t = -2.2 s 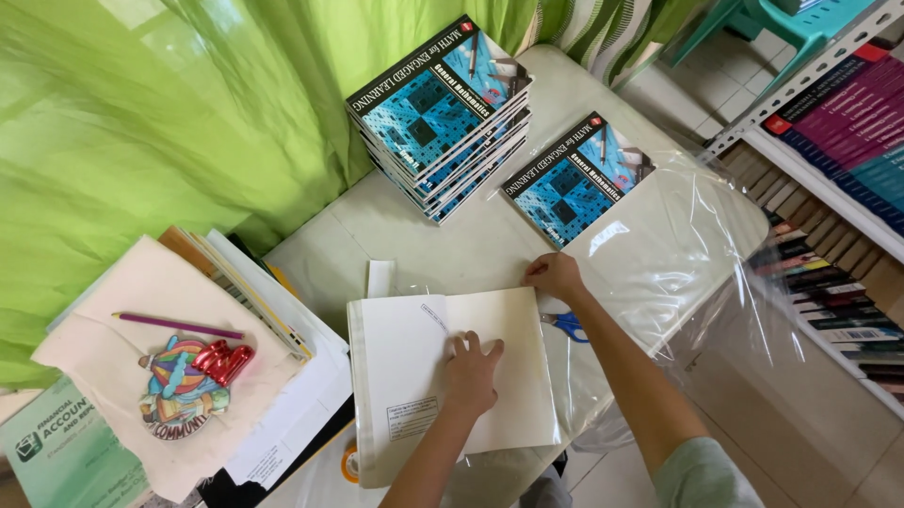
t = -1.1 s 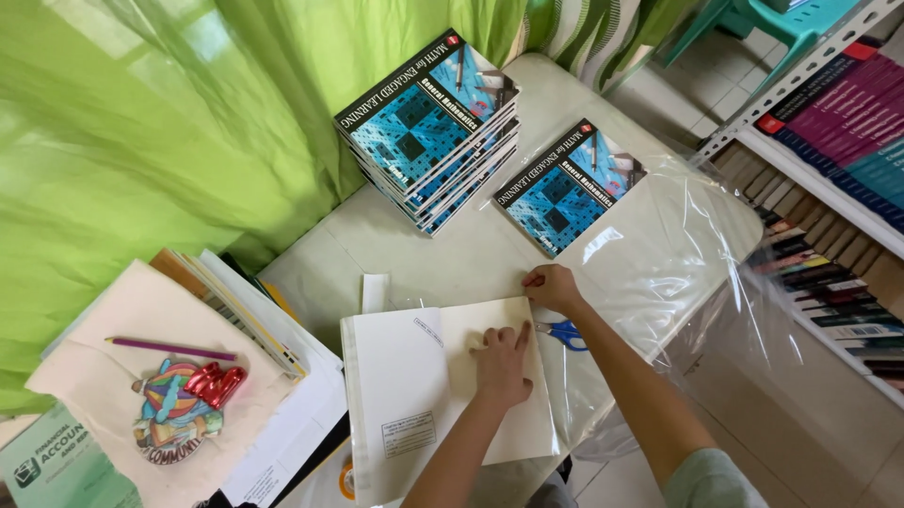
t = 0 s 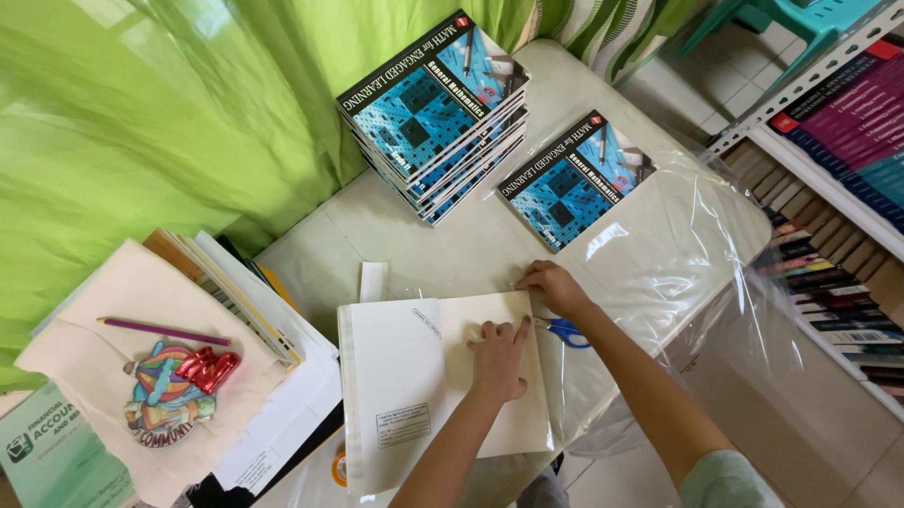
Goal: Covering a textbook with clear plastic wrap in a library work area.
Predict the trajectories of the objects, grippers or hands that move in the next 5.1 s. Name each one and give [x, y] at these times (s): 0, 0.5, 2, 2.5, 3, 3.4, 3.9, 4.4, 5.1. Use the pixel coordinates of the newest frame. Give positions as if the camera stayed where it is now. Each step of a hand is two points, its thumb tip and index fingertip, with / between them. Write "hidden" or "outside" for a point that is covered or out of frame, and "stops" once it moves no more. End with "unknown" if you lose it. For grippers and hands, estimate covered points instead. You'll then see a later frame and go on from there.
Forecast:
left hand: [518, 385]/[525, 317] [517, 388]/[524, 318] [518, 383]/[523, 319] [520, 384]/[524, 319] [513, 364]/[526, 317] [447, 294]/[452, 265] [440, 302]/[451, 277] [452, 282]/[463, 275] [451, 298]/[457, 302]

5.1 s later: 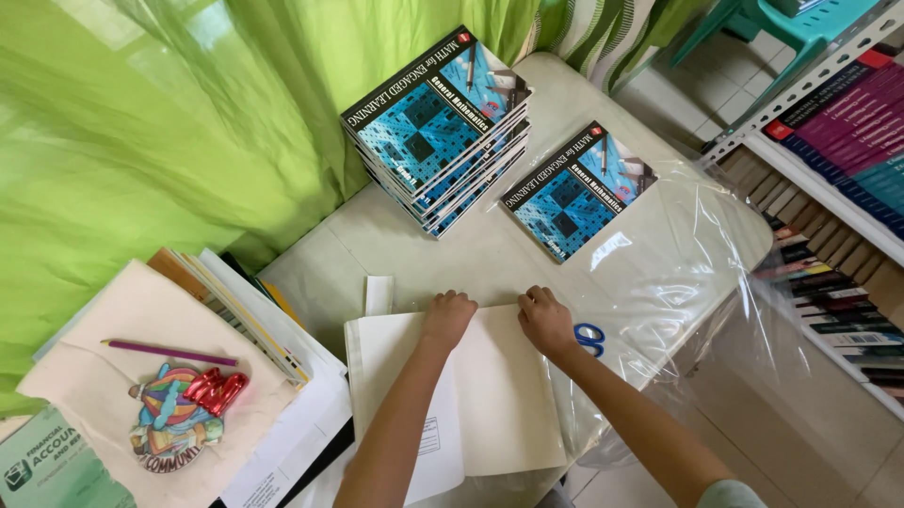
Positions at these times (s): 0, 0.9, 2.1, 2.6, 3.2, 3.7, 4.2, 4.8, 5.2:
left hand: [457, 313]/[464, 317] [456, 319]/[462, 320] [457, 338]/[459, 329] [477, 355]/[480, 314] [488, 362]/[480, 321] [500, 370]/[498, 325] stops
right hand: [524, 311]/[523, 306] [531, 311]/[526, 307] [543, 331]/[529, 310] [546, 333]/[525, 305] [539, 336]/[529, 321] [538, 341]/[530, 323] [531, 338]/[531, 327] [533, 317]/[531, 309] [533, 319]/[537, 307]

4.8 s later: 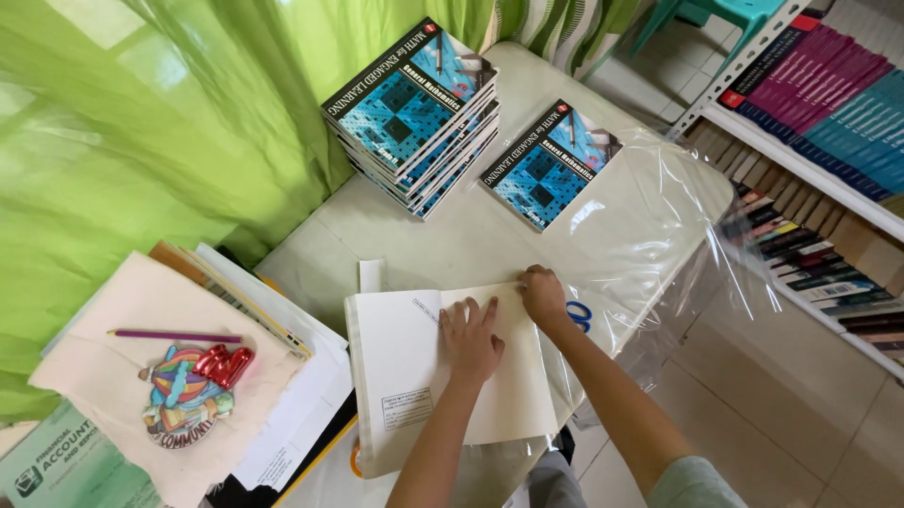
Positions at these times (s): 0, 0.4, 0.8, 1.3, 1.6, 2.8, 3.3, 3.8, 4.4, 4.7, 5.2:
open textbook with clear plastic cover: [451, 371] [449, 370] [450, 368] [453, 372] [452, 370] [441, 383] stops
left hand: [496, 341]/[492, 299] [494, 341]/[491, 299] [474, 338]/[455, 297] [400, 377]/[346, 369] [398, 372]/[372, 364] [398, 354]/[380, 311] [503, 382]/[513, 349] [510, 384]/[506, 346] [496, 384]/[521, 356] [497, 389]/[536, 370] [502, 388]/[540, 368]
right hand: [521, 289]/[519, 281] [522, 291]/[525, 279] [521, 290]/[525, 283] [522, 291]/[525, 285] [523, 292]/[524, 287] [546, 371]/[548, 358] [549, 368]/[547, 354] [551, 369]/[552, 357] [554, 390]/[547, 374] [562, 402]/[549, 374] [566, 401]/[549, 369]

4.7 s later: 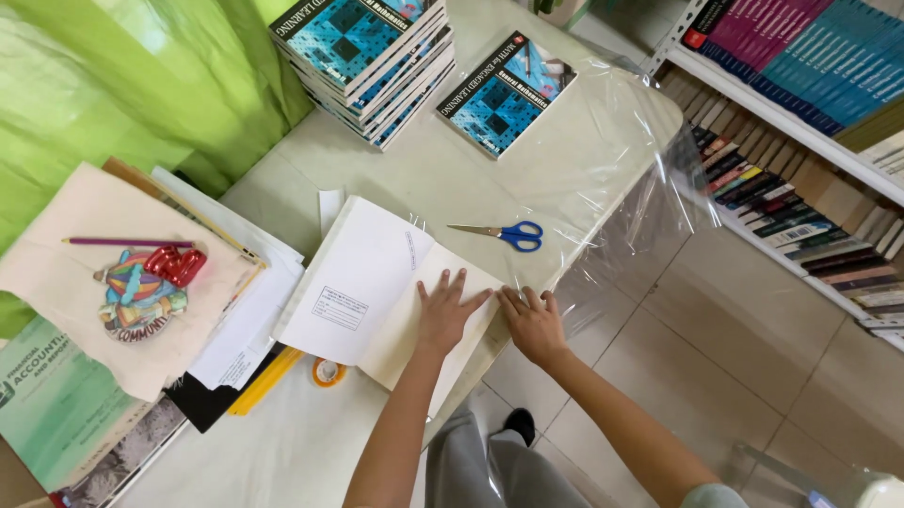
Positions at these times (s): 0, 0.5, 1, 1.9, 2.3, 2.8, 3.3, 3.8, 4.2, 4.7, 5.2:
small strip of clear tape: hidden hidden hidden hidden hidden hidden hidden [493, 373] [494, 374] [498, 387] [494, 351]
right hand: [513, 317]/[501, 291] [517, 316]/[503, 287] [521, 335]/[505, 302] [508, 379]/[500, 366] [496, 378]/[495, 370] [495, 377]/[497, 372] [497, 384]/[496, 375] [496, 383]/[497, 378] [499, 388]/[496, 384] [501, 396]/[506, 385] [496, 354]/[505, 345]

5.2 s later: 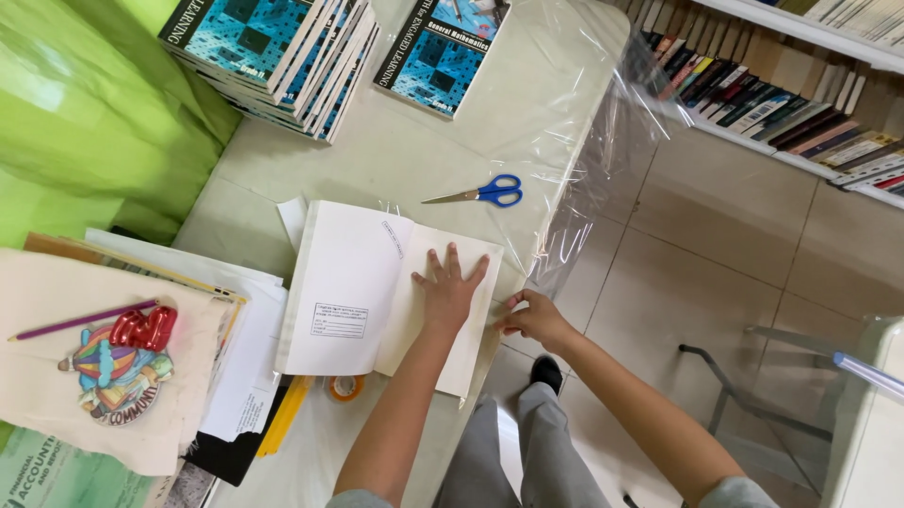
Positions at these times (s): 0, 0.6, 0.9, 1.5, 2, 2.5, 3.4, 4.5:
small strip of clear tape: [499, 316] [508, 267] [498, 248] [455, 232] [457, 236] [456, 235] [458, 243] [462, 246]
left hand: [459, 287]/[484, 255] [465, 286]/[486, 253] [465, 286]/[486, 254] [464, 286]/[485, 252] [463, 296]/[452, 247] [448, 253]/[444, 239] [450, 245]/[443, 243] [446, 249]/[448, 252]
right hand: [501, 319]/[508, 307] [505, 275]/[520, 266] [498, 253]/[508, 244] [469, 233]/[469, 223] [474, 232]/[473, 225] [472, 236]/[471, 229] [475, 248]/[471, 240] [470, 249]/[484, 240]

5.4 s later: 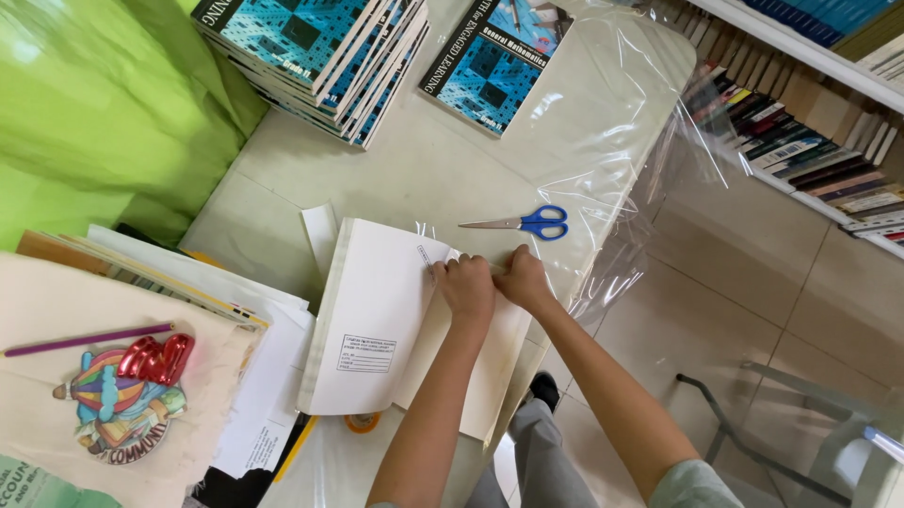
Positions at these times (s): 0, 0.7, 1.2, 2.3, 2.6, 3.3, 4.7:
open textbook with clear plastic cover: [418, 332] [419, 332] [419, 336] [416, 333] [414, 337] [419, 351] [454, 341]
left hand: [471, 270]/[477, 278] [466, 273]/[471, 278] [458, 270]/[462, 272] [460, 302]/[453, 269] [452, 335]/[442, 302] [370, 347]/[299, 327] [442, 305]/[442, 283]
right hand: [490, 275]/[514, 263] [506, 290]/[530, 270] [510, 296]/[529, 276] [524, 326]/[511, 288] [520, 345]/[513, 317] [521, 323]/[536, 285] [539, 296]/[561, 241]

